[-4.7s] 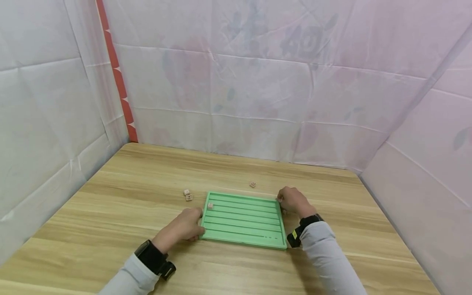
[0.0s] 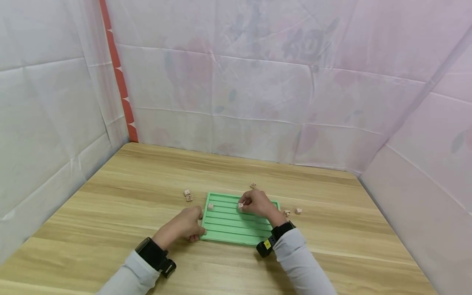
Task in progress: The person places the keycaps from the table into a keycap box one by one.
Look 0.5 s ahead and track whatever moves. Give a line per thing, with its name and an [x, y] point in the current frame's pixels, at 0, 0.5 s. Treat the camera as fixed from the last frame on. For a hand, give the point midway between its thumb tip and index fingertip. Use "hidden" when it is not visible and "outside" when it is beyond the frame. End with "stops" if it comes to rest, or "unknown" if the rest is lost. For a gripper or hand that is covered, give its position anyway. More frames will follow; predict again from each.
small beige keycap: [241, 206] [232, 208]

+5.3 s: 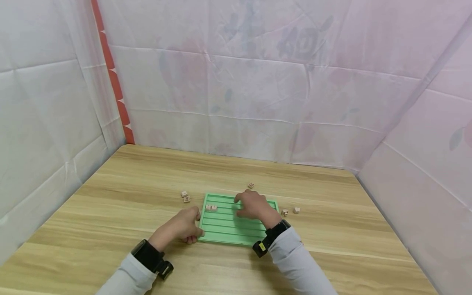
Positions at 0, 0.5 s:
right hand: [242, 212] [253, 213]

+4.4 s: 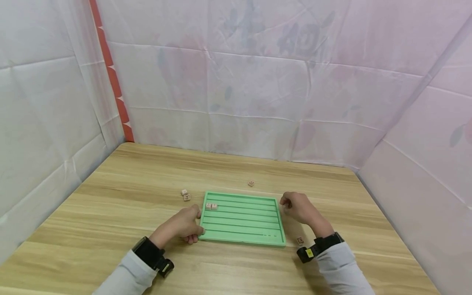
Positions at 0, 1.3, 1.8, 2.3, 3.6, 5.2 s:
small beige keycap: [285, 206] [281, 205] [281, 209] [279, 207] [272, 208] [243, 209]
right hand: [293, 210] [290, 210] [288, 213] [287, 212] [280, 212] [250, 214]

